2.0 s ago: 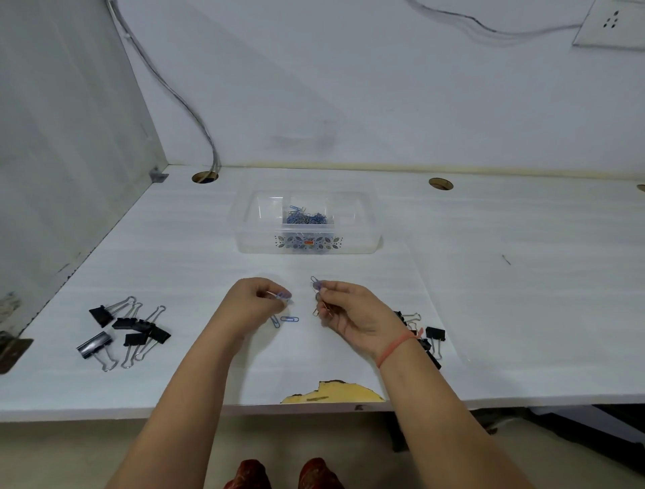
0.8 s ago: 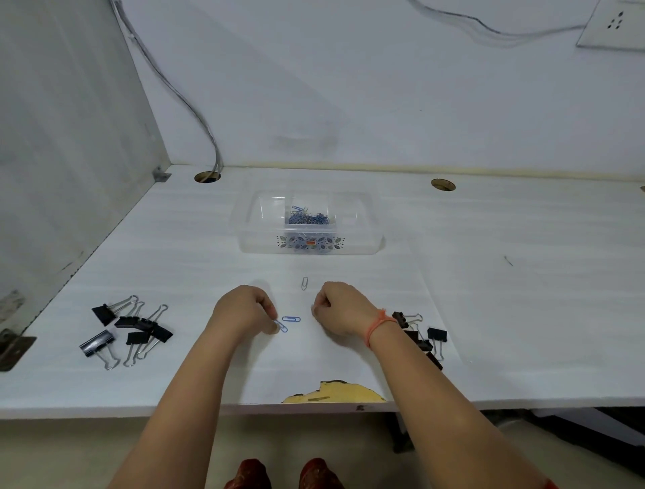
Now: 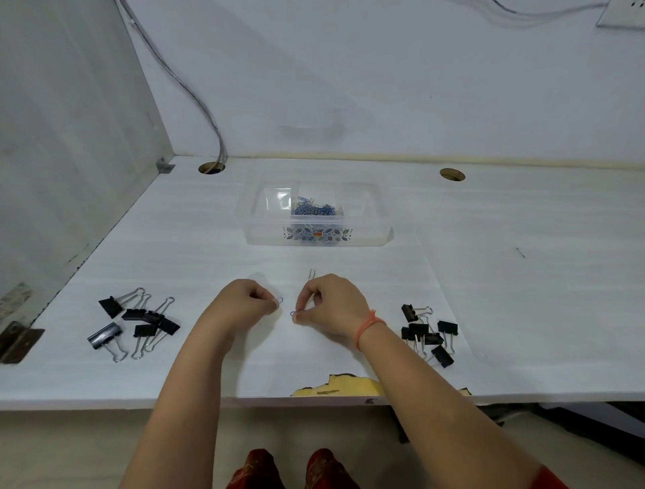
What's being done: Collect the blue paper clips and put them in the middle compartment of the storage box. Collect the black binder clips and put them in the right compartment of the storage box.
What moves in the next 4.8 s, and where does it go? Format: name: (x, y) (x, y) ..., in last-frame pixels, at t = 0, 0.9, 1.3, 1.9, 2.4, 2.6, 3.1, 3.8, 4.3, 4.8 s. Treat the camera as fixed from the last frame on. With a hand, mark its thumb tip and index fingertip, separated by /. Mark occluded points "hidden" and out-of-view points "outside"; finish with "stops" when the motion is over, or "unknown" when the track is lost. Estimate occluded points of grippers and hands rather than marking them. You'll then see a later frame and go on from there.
bunch of blue paper clips: hidden (361, 284) (362, 274) (336, 180) (325, 205) (325, 205) hidden hidden hidden hidden
bunch of blue paper clips: hidden hidden hidden (303, 182) (313, 200) (313, 200) hidden hidden hidden hidden
bunch of small black binder clips: (427, 334) (427, 334) (427, 334) (427, 334) (427, 334) (427, 334) (427, 334) (348, 302) (338, 300) (344, 295)
left hand: (277, 302)/(272, 308) (311, 271)/(307, 267) (329, 267)/(335, 259) (300, 172)/(309, 171) (305, 180)/(312, 184) (313, 181)/(317, 183) (396, 318)/(386, 301) (336, 326)/(327, 301) (303, 305)/(303, 294) (336, 295)/(324, 288)
right hand: (292, 313)/(298, 308) (347, 266)/(344, 265) (359, 264)/(356, 251) (335, 150)/(327, 163) (335, 156)/(331, 166) (342, 160)/(335, 165) (437, 338)/(427, 306) (363, 324)/(358, 298) (351, 314)/(351, 307) (350, 317)/(350, 301)

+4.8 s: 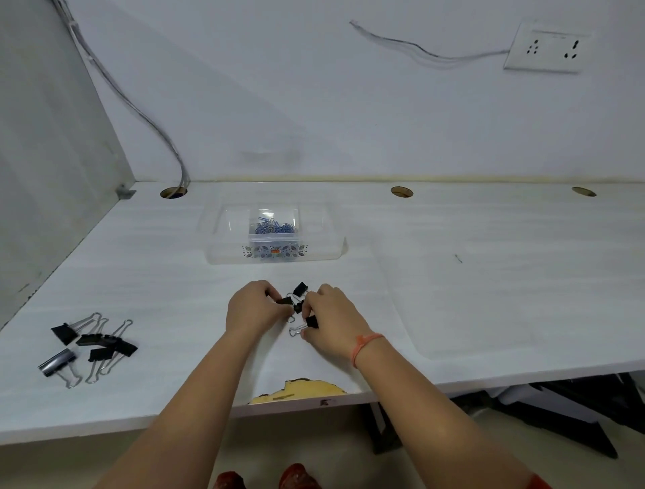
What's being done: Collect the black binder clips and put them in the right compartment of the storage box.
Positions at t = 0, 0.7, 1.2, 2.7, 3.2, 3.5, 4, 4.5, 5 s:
bunch of small black binder clips: (297, 305) (300, 305) (351, 287) (349, 261) (322, 211) (317, 233) stops
left hand: (292, 306)/(281, 301) (277, 299)/(275, 299) (286, 282)/(277, 284) (267, 250)/(269, 255) (299, 194)/(309, 187) (303, 189)/(310, 190) (286, 235)/(293, 233) (69, 365)/(66, 352) (71, 366)/(71, 321)
right hand: (305, 325)/(304, 311) (305, 311)/(329, 302) (351, 259)/(344, 276) (338, 238)/(339, 238) (332, 189)/(328, 188) (335, 194)/(340, 189) (324, 238)/(318, 231) (131, 365)/(140, 342) (115, 353)/(103, 332)

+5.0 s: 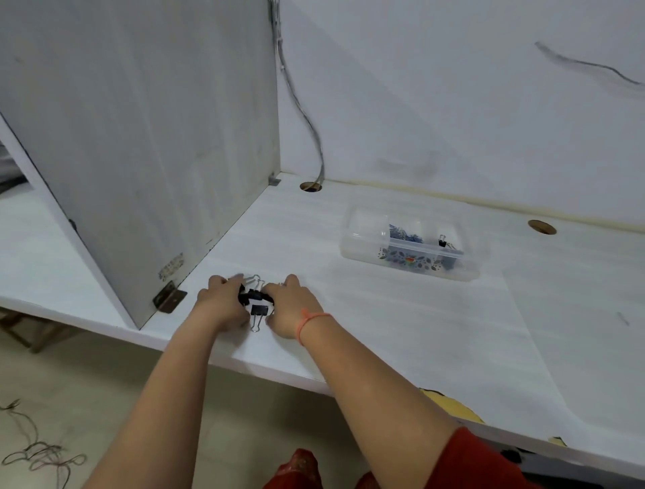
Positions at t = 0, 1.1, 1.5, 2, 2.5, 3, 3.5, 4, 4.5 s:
bunch of large black binder clips: (256, 300) (351, 319) (352, 319) (352, 317) (366, 317) (357, 312) (431, 315) (499, 279) (468, 217)
left hand: (240, 313)/(241, 276) (305, 313)/(314, 298) (339, 311)/(318, 300) (335, 307)/(329, 297) (323, 280)/(323, 296) (343, 321)/(334, 315) (351, 291)/(367, 297) (427, 255)/(431, 241) (436, 186)/(467, 195)
right hand: (273, 312)/(263, 292) (392, 321)/(386, 312) (342, 340)/(365, 330) (357, 330)/(377, 315) (420, 295)/(409, 305) (368, 308)/(385, 305) (423, 296)/(422, 302) (489, 257)/(491, 260) (499, 201)/(473, 203)

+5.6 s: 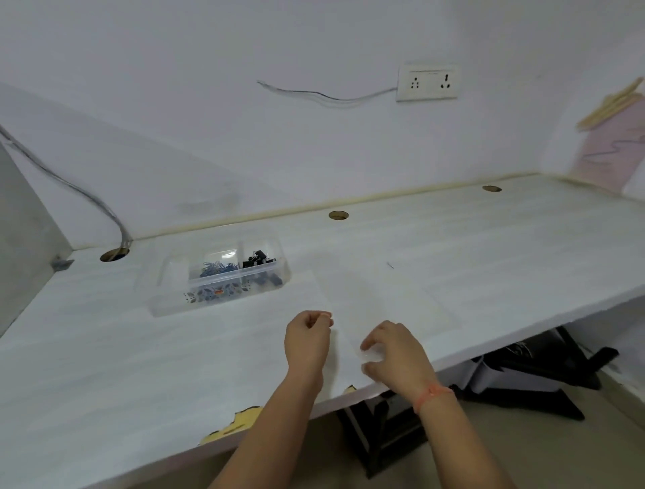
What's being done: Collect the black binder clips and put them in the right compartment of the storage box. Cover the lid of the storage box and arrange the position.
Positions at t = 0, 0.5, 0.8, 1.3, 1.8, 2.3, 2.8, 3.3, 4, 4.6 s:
clear plastic storage box: (217, 274) (217, 274) (217, 274) (217, 274) (217, 274) (221, 295) (231, 315) (236, 312) (241, 318) (243, 317)
clear plastic box lid: (381, 302) (377, 296) (314, 299) (244, 288) (217, 240) (220, 265) (232, 293) (237, 293) (243, 303) (245, 306)
left hand: (324, 318)/(333, 315) (307, 328)/(303, 319) (240, 323)/(245, 323) (150, 329)/(157, 330) (137, 280)/(135, 260) (132, 319)/(148, 294) (128, 342)/(139, 333) (128, 308)/(140, 333) (147, 276)/(149, 289) (163, 261)/(152, 277)
right hand: (362, 362)/(361, 349) (368, 276)/(370, 277) (418, 198)/(403, 206) (322, 303)/(320, 300) (279, 246)/(275, 255) (292, 272)/(285, 277) (305, 294)/(300, 291) (308, 275)/(309, 288) (298, 254)/(297, 270) (286, 242)/(285, 256)

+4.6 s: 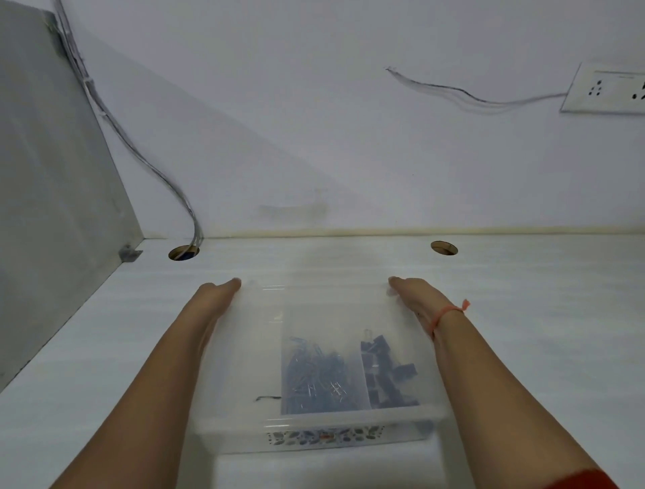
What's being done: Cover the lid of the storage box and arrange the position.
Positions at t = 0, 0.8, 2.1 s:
clear plastic storage box: (319, 368) (322, 383) (309, 275)
clear plastic box lid: (319, 348) (322, 358) (308, 257)
left hand: (239, 279)/(221, 294) (247, 458)/(207, 394) (251, 309)/(237, 284)
right hand: (392, 281)/(387, 299) (385, 452)/(426, 389) (350, 301)/(366, 279)

